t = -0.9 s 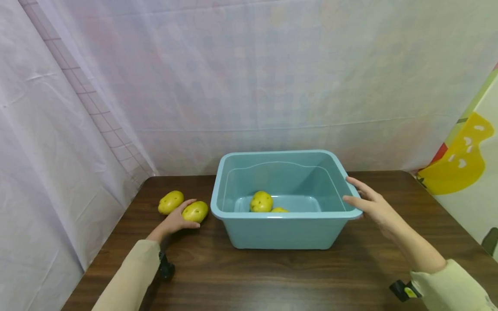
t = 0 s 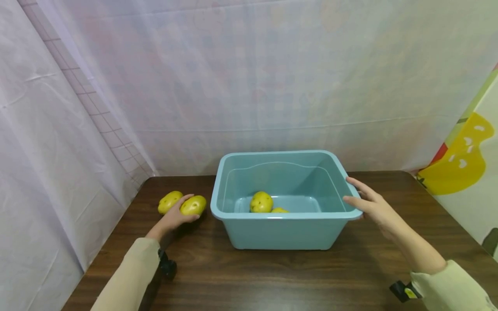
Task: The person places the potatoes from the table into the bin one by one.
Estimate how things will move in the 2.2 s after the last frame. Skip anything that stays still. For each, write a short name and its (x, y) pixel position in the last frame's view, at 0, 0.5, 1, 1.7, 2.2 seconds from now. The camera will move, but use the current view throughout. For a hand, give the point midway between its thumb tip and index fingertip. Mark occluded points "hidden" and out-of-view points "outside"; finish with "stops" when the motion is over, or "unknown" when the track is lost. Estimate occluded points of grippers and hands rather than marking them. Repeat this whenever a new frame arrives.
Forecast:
yellow potato: (194, 206) (190, 199) (187, 192) (189, 183) (191, 176)
left hand: (205, 203) (202, 196) (199, 190) (200, 181) (203, 173)

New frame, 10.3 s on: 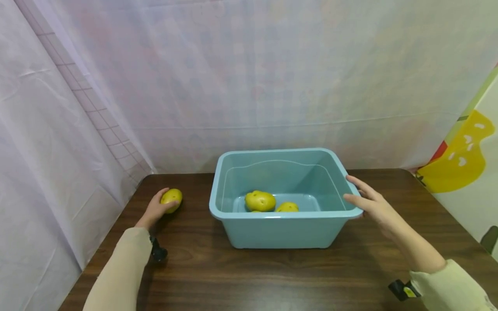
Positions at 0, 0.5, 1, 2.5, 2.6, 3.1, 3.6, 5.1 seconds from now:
yellow potato: (171, 200) (170, 199) (171, 199) (171, 198) (172, 198) (174, 196) (176, 192) (190, 164)
left hand: (182, 193) (180, 195) (181, 196) (181, 195) (181, 195) (184, 193) (188, 189) (201, 162)

